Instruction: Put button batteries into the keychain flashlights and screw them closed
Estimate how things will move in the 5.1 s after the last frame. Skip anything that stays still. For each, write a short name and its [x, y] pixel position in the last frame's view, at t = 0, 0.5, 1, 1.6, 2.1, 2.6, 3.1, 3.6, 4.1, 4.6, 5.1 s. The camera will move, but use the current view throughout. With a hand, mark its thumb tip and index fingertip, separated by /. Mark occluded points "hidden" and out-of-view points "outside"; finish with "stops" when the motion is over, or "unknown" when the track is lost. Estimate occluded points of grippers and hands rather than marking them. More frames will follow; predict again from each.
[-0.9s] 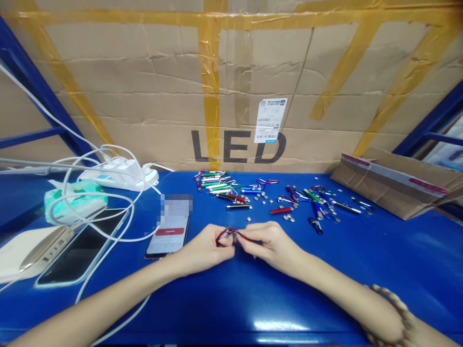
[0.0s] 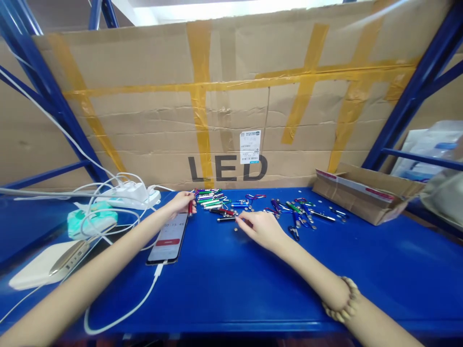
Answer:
black flashlight body: [226, 220] [226, 220] [226, 218] [213, 225] [208, 221] [214, 239] [215, 243] [216, 243] [217, 236] stops
silver button battery: [236, 229] [236, 229] [236, 229] [236, 230] [235, 231] [239, 237] [226, 231] [223, 236] hidden hidden hidden
left hand: [200, 196]/[200, 196] [202, 194]/[201, 191] [223, 219]/[226, 218] [211, 226]/[218, 221] [209, 224]/[217, 223] [218, 246]/[221, 242] [221, 239]/[223, 246] [222, 242]/[223, 250] [223, 233]/[224, 237] stops
right hand: [239, 218]/[239, 226] [263, 195]/[262, 201] [264, 203]/[262, 203] [233, 231]/[232, 230] [234, 232]/[234, 230] [236, 236]/[233, 232] [227, 231]/[224, 231] [224, 240]/[222, 240] [258, 221]/[262, 222] [261, 226]/[263, 227] [255, 227]/[257, 226]

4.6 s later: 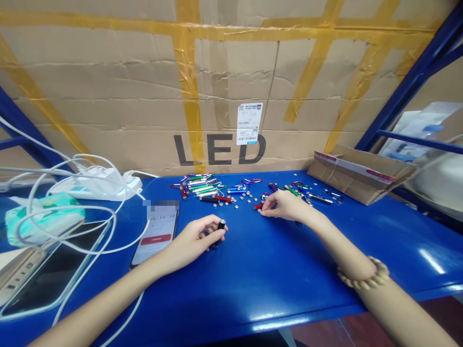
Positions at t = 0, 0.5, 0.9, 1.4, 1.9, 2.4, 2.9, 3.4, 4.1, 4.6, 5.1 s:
silver button battery: hidden [257, 213] [240, 210] [226, 228] hidden hidden hidden hidden hidden hidden hidden
silver button battery: hidden hidden hidden hidden hidden hidden [268, 215] [261, 217] [254, 219] [250, 221] [249, 224]
left hand: [226, 228]/[228, 232] [226, 228]/[227, 231] [228, 231]/[229, 235] [225, 232]/[228, 231] [224, 239]/[234, 238] [224, 241]/[235, 242] [225, 233]/[231, 233] [227, 233]/[231, 234] [228, 239]/[230, 237] stops
right hand: [263, 213]/[264, 214] [256, 214]/[258, 213] [242, 210]/[242, 212] [229, 232]/[228, 232] [230, 241]/[230, 238] [228, 243]/[232, 238] [272, 221]/[268, 213] [262, 218]/[262, 217] [255, 221]/[252, 213] [252, 221]/[252, 221] [251, 225]/[249, 225]

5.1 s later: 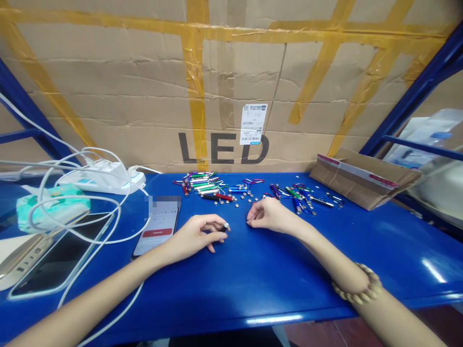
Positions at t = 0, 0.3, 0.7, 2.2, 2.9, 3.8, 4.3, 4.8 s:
black flashlight body: [219, 230] [219, 236] [219, 236] [220, 224] [224, 232] [224, 235] [223, 232] [226, 239]
silver end cap with black carabiner: hidden hidden hidden [278, 200] [233, 229] [230, 231] [232, 230] [233, 238]
silver button battery: [248, 223] [228, 222] [226, 222] hidden hidden hidden hidden hidden
left hand: [229, 235]/[230, 231] [228, 235]/[228, 237] [228, 234]/[227, 242] [226, 227]/[230, 227] [228, 235]/[236, 239] [222, 235]/[232, 238] [225, 233]/[237, 237] [219, 238]/[231, 237]
right hand: [251, 223]/[248, 223] [231, 223]/[225, 215] [233, 225]/[221, 217] [278, 203]/[277, 203] [232, 227]/[233, 231] [230, 231]/[237, 253] [232, 228]/[241, 249] [229, 242]/[240, 258]

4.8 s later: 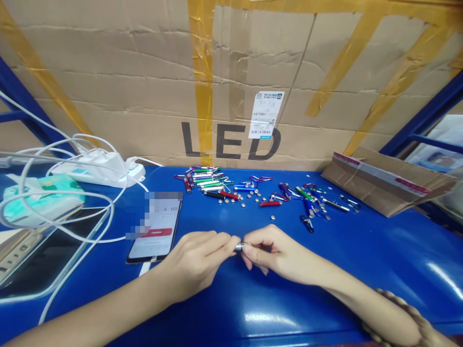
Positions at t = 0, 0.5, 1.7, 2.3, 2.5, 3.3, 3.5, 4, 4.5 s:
black flashlight body: [234, 248] [232, 242] hidden [224, 233] [220, 229] hidden hidden hidden hidden
silver end cap with black carabiner: [242, 247] [242, 240] [252, 222] [239, 231] [237, 230] [237, 224] [236, 225] [236, 232] [234, 228]
left hand: [226, 247]/[239, 245] [232, 245]/[246, 243] [237, 235]/[241, 228] [242, 250]/[242, 244] [233, 235]/[236, 226] [236, 230]/[238, 234] [237, 235]/[240, 235] [239, 239]/[242, 244] [238, 236]/[239, 247]
right hand: [238, 252]/[250, 272] [239, 248]/[250, 260] [255, 217]/[248, 216] [238, 227]/[230, 229] [238, 239]/[227, 227] [241, 229]/[233, 228] [240, 230]/[234, 230] [238, 238]/[237, 237] [235, 233]/[233, 218]

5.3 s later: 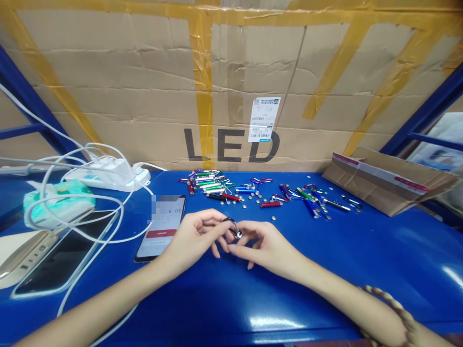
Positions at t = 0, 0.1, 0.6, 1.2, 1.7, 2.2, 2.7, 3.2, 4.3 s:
silver end cap with black carabiner: [234, 228] [237, 230] [231, 225] [234, 229] [235, 230] [235, 233] [234, 235] [233, 234] [235, 247]
left hand: [236, 224]/[232, 228] [236, 222]/[233, 228] [230, 222]/[231, 224] [234, 234]/[237, 233] [233, 232]/[241, 235] [234, 236]/[240, 230] [225, 237]/[241, 231] [227, 231]/[240, 233] [230, 246]/[244, 246]
right hand: [228, 248]/[222, 236] [229, 243]/[223, 244] [234, 232]/[225, 217] [236, 234]/[234, 220] [235, 234]/[230, 227] [234, 243]/[228, 216] [236, 243]/[228, 221] [237, 240]/[233, 260] [240, 250]/[227, 256]

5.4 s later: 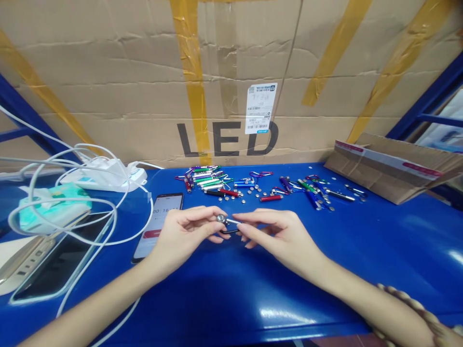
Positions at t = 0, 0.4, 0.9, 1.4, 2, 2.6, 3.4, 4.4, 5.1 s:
black flashlight body: [217, 221] [221, 227] [223, 229] [222, 227] [221, 223] hidden hidden hidden hidden
silver end cap with black carabiner: [230, 226] [237, 235] [237, 237] [237, 234] [234, 240] [233, 229] [233, 228] [235, 225] [231, 228]
left hand: [229, 223]/[228, 221] [228, 231]/[234, 226] [229, 234]/[238, 233] [228, 232]/[238, 227] [230, 233]/[240, 235] [231, 226]/[235, 220] [235, 225]/[239, 237] [225, 232]/[236, 225] [227, 239]/[237, 231]
right hand: [237, 229]/[228, 216] [240, 244]/[231, 230] [239, 249]/[233, 240] [240, 243]/[235, 232] [242, 239]/[234, 241] [237, 226]/[226, 214] [237, 233]/[227, 220] [237, 232]/[224, 211] [238, 241]/[228, 230]

